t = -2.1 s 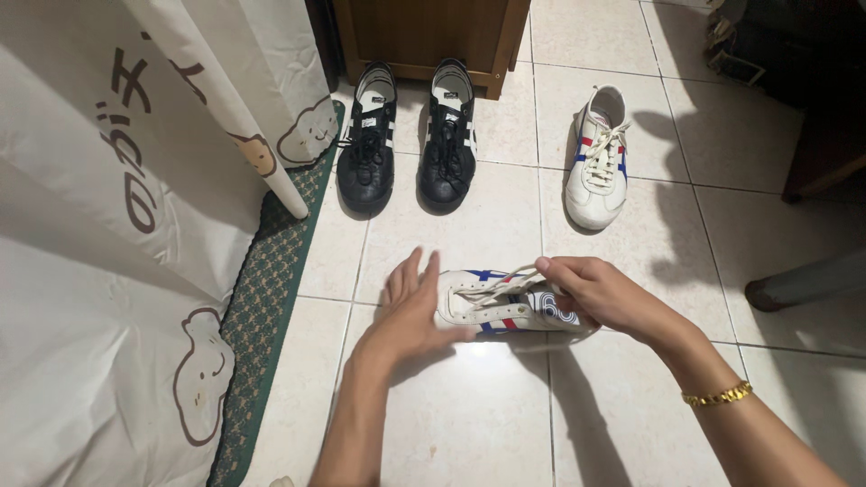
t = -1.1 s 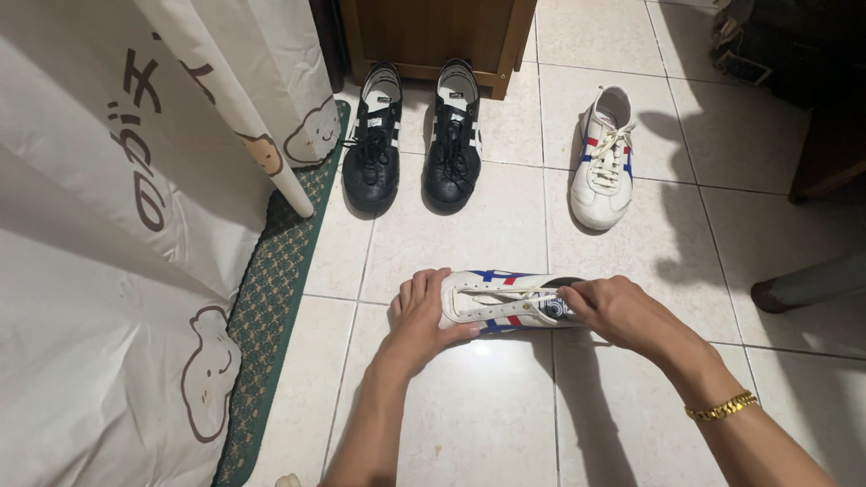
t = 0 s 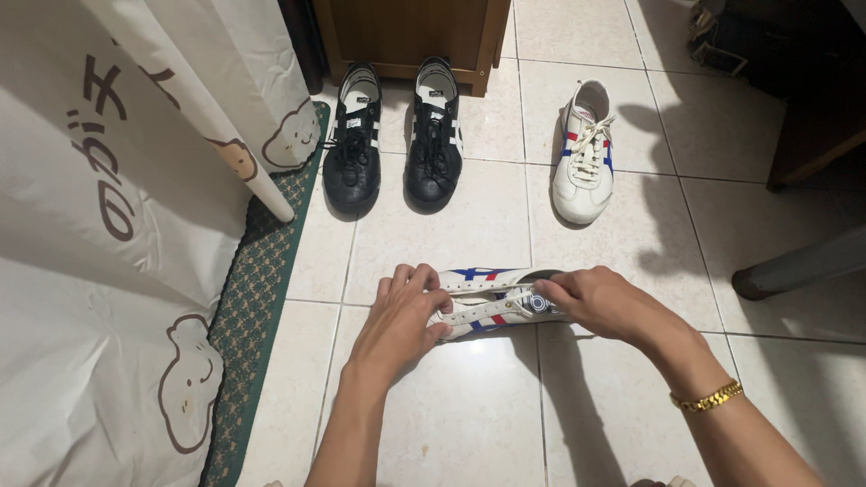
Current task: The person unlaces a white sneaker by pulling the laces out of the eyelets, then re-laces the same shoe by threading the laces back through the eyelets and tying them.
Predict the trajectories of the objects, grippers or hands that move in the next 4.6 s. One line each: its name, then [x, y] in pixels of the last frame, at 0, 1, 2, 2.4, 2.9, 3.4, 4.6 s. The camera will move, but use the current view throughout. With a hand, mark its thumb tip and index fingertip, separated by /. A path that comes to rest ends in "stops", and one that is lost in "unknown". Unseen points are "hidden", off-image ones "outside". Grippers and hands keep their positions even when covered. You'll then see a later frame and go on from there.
white sneaker with red and blue stripes: [487, 302] [520, 360] [587, 356] [587, 356] [587, 356] [587, 356] [480, 314]
white shoelace: [482, 294] [504, 320] [519, 308] [562, 254] outside hidden [495, 343]
left hand: [446, 335]/[444, 317] [509, 291]/[509, 297] [513, 210]/[520, 222] [573, 106]/[584, 130] unknown
right hand: [541, 287]/[552, 304] [535, 298]/[562, 322] [540, 263]/[527, 273] [640, 137]/[596, 167] unknown

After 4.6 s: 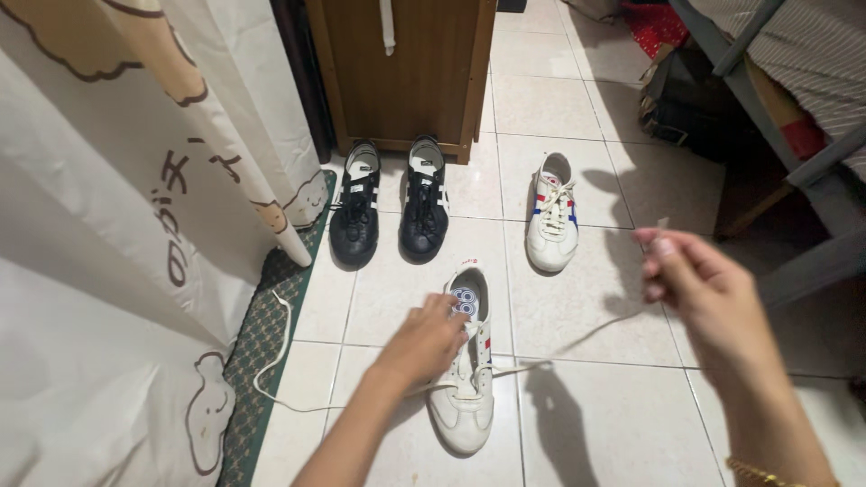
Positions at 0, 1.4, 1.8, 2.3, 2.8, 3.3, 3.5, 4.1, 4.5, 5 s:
white sneaker with red and blue stripes: [464, 358] [465, 360] [463, 365] [459, 361] [459, 362] [460, 364] [467, 362] [453, 360] [449, 359] [442, 357]
white shoelace: [467, 379] [392, 416] [389, 418] [389, 419] [422, 403] [409, 406] [359, 402] [425, 404] [417, 392] [402, 378]
left hand: [457, 339]/[462, 312] [462, 393]/[433, 382] [455, 391]/[442, 395] [456, 389]/[446, 394] [374, 361]/[377, 359] [381, 361]/[378, 324] [445, 385]/[430, 387] [429, 380]/[421, 384] [403, 351]/[389, 362] [351, 334]/[360, 301]
right hand: [668, 247]/[646, 248] [471, 384]/[472, 394] [468, 390]/[469, 392] [458, 393]/[462, 393] [458, 392]/[467, 400] [458, 392]/[466, 395] [456, 388]/[469, 397] [451, 391]/[460, 391] [452, 391]/[461, 391] [447, 391]/[444, 377]

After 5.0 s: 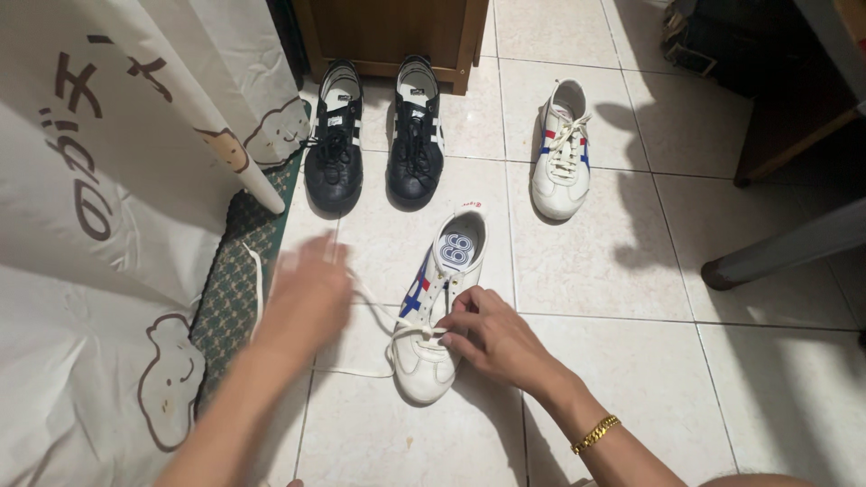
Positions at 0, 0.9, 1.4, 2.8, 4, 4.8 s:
white sneaker with red and blue stripes: [438, 306] [446, 303] [444, 305] [456, 306] [471, 305] [469, 307]
white shoelace: [395, 331] [402, 339] [395, 342] [343, 334] [344, 336] [412, 351]
left hand: [336, 282]/[345, 244] [396, 301]/[385, 308] [379, 287]/[363, 289] [427, 338]/[417, 342] [435, 332]/[427, 334] [431, 319]/[423, 325]
right hand: [446, 345]/[442, 329] [477, 338]/[474, 326] [472, 338]/[468, 325] [456, 343]/[458, 338] [484, 332]/[481, 326] [475, 350]/[480, 346]

